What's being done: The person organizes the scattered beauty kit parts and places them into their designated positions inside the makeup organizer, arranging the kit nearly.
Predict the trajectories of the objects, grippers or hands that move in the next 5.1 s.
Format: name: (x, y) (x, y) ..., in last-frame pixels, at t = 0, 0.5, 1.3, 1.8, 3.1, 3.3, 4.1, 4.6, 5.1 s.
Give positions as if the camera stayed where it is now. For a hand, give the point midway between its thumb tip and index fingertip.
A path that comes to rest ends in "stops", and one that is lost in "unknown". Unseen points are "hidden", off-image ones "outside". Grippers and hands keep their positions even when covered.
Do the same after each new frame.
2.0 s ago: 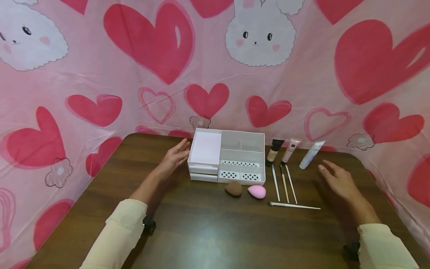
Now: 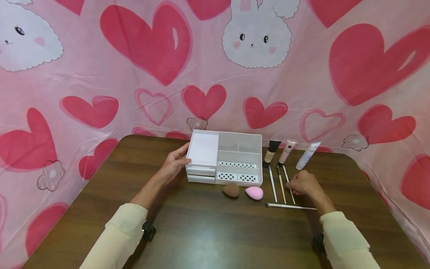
thin white makeup brush with pale bristles: (289, 185) (290, 184) (288, 184) (285, 180) (272, 166) (269, 164) (256, 158) (246, 156) (238, 155)
right hand: (291, 189) (291, 189) (291, 189) (287, 184) (273, 170) (270, 168) (258, 161) (247, 159) (238, 157)

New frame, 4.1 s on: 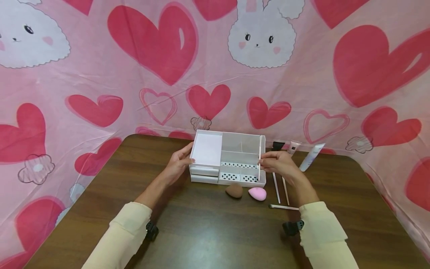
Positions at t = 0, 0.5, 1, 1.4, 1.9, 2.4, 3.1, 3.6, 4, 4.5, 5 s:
thin white makeup brush with pale bristles: (259, 158) (249, 157) (241, 155) (236, 153) (226, 149) (221, 145) (216, 144) (212, 143) (210, 144) (209, 145) (208, 148)
right hand: (261, 161) (250, 159) (242, 157) (237, 155) (226, 151) (220, 147) (215, 144) (211, 145) (208, 147) stops

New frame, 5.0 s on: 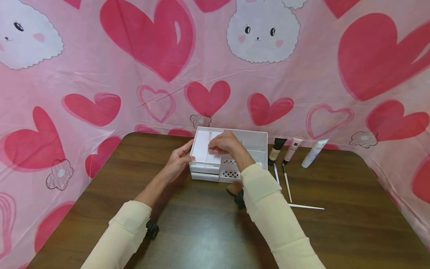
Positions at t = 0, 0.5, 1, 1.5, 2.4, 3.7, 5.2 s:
right hand: (208, 146) (209, 145) (216, 142) (223, 146) (256, 154) (290, 164) (290, 185)

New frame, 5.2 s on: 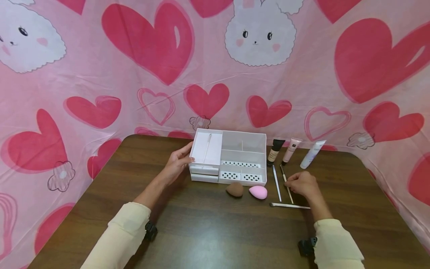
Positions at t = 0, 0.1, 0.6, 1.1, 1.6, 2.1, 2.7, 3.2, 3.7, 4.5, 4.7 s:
beige makeup brush with dark bristles: (287, 185) (287, 186) (287, 186) (287, 185) (288, 185) (287, 184) (283, 180) (278, 176) (273, 172) (263, 164) (261, 162)
right hand: (289, 186) (289, 186) (288, 186) (288, 186) (288, 187) (289, 184) (284, 179) (278, 177) (273, 172) (264, 164) (262, 162)

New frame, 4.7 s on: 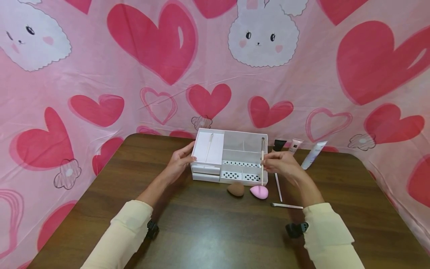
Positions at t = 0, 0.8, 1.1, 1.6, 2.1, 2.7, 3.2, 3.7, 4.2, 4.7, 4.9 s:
beige makeup brush with dark bristles: (263, 162) (253, 156) (249, 152) (244, 148) (235, 146) (229, 143) (223, 141) (219, 143) (219, 144) (218, 144) (208, 147)
right hand: (263, 162) (253, 155) (250, 151) (245, 148) (236, 146) (229, 143) (223, 142) (219, 142) stops

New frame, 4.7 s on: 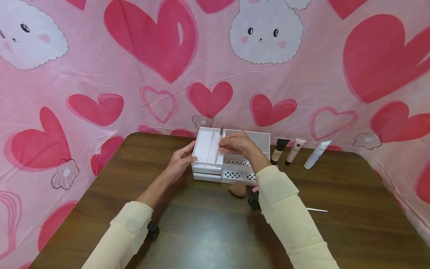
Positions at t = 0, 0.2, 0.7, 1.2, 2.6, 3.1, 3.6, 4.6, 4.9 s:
beige makeup brush with dark bristles: (219, 143) (209, 146) stops
right hand: (219, 143) (219, 143) (221, 142) (230, 143) (279, 155) (287, 166) (286, 180) (285, 186) (284, 186)

